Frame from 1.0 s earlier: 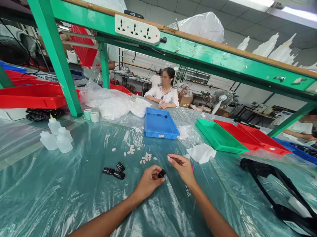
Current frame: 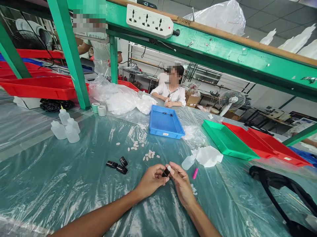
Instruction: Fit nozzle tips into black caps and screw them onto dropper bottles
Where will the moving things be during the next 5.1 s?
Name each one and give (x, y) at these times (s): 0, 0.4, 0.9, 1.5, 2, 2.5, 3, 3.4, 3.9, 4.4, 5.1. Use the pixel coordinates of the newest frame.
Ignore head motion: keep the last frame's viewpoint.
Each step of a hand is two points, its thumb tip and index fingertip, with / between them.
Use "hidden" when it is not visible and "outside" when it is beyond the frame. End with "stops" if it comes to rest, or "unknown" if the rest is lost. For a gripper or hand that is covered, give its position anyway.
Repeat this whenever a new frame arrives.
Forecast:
small translucent dropper bottle: (188, 162) (188, 162) (188, 162) (188, 162) (190, 163) (185, 166) (183, 172) (182, 174) stops
left hand: (171, 179)/(170, 174) (170, 177)/(170, 174) (169, 177)/(169, 173) (168, 173)/(164, 170) (169, 174)/(164, 172) (167, 173)/(164, 170) (167, 173)/(169, 171) (167, 175)/(170, 173) (168, 176)/(171, 174) (168, 177)/(170, 175) (166, 178)/(167, 175)
right hand: (172, 170)/(170, 164) (172, 170)/(170, 165) (173, 173)/(170, 168) (197, 166)/(204, 156) (185, 164)/(189, 159) (190, 165)/(183, 163) (184, 170)/(183, 170) (182, 172)/(183, 171) (182, 173)/(183, 171) (182, 172)/(184, 172) (181, 175)/(183, 172)

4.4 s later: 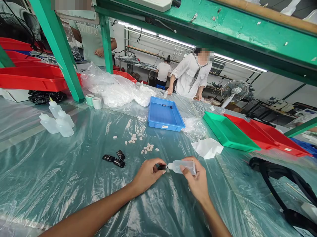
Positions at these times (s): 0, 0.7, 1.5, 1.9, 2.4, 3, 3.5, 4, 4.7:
small black plastic cap: (162, 167) (162, 168) (161, 166) (161, 166) (158, 167) (160, 168) (160, 167) (163, 167) (161, 160)
small white oval tip: (166, 167) (166, 167) (165, 166) (163, 167) (163, 166) (164, 168) (164, 168) (165, 168) (162, 160)
small translucent dropper bottle: (182, 167) (181, 169) (182, 170) (184, 165) (181, 167) (180, 168) (180, 169) (189, 160) (185, 156)
left hand: (166, 170)/(168, 168) (165, 171)/(165, 169) (166, 170)/(167, 169) (166, 169)/(167, 168) (166, 168)/(169, 164) (166, 171)/(167, 168) (165, 170)/(167, 167) (166, 170)/(170, 166) (166, 164)/(163, 161)
right hand: (181, 166)/(183, 165) (179, 169)/(182, 165) (180, 169)/(182, 167) (188, 162)/(185, 162) (183, 165)/(182, 165) (180, 167)/(180, 166) (180, 167)/(180, 166) (196, 159)/(188, 156) (184, 162)/(182, 154)

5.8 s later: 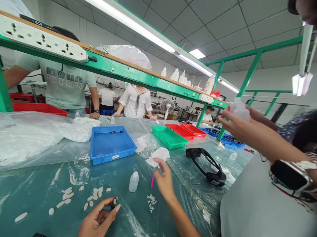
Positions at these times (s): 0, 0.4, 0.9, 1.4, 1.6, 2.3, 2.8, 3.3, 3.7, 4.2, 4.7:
small black plastic cap: (113, 203) (114, 205) (83, 194) (96, 196) (107, 202) (111, 207) (110, 205) (108, 205) (112, 208) (115, 209) (121, 212)
small white oval tip: (115, 201) (116, 202) (84, 191) (102, 191) (113, 197) (116, 199) (115, 199) (113, 201) (117, 203) (119, 203) (124, 207)
left hand: (119, 205)/(117, 200) (120, 206)/(119, 202) (92, 193)/(91, 189) (101, 196)/(106, 188) (110, 201)/(117, 194) (115, 206)/(117, 218) (114, 204)/(117, 214) (112, 205)/(121, 202) (116, 207)/(122, 203) (121, 210)/(125, 204) (126, 214)/(130, 206)
right hand: (158, 172)/(156, 161) (162, 177)/(156, 179) (118, 201)/(107, 201) (114, 190)/(108, 188) (121, 189)/(117, 184) (119, 200)/(116, 193) (118, 204)/(113, 197) (130, 196)/(129, 196) (160, 196)/(163, 204) (165, 197)/(164, 202) (176, 202)/(176, 209)

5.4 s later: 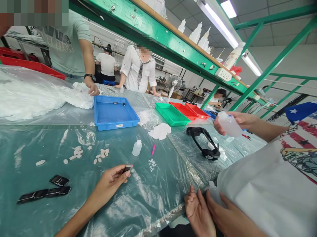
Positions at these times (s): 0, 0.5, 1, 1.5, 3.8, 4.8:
small black plastic cap: (126, 170) (127, 170) (126, 169) (127, 169) (128, 170) (124, 177)
translucent bottle with blue marking: (229, 124) (229, 124) (216, 136) (205, 142) hidden hidden
left hand: (130, 171)/(133, 166) (130, 172)/(133, 166) (130, 171)/(132, 166) (130, 171)/(132, 167) (131, 173)/(132, 167) (131, 177)/(133, 176)
right hand: (197, 192)/(190, 186) (208, 140)/(235, 138) (200, 138)/(216, 137) (189, 140)/(204, 141) unknown

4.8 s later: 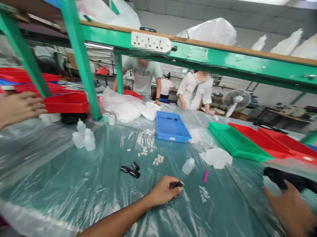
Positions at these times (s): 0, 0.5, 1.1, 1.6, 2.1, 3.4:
small white oval tip: (182, 183) (181, 184) (182, 183) (182, 181) (186, 190) (188, 187)
left hand: (185, 189)/(185, 190) (184, 192)/(185, 190) (184, 190)/(185, 189) (187, 181)/(187, 183) (187, 195)/(191, 193) (188, 190)/(179, 196)

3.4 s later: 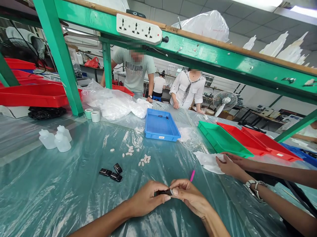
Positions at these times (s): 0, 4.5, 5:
small black plastic cap: (165, 192) (113, 132) (113, 132)
left hand: (171, 196)/(161, 202) (154, 142)/(158, 131) (146, 143)/(151, 144)

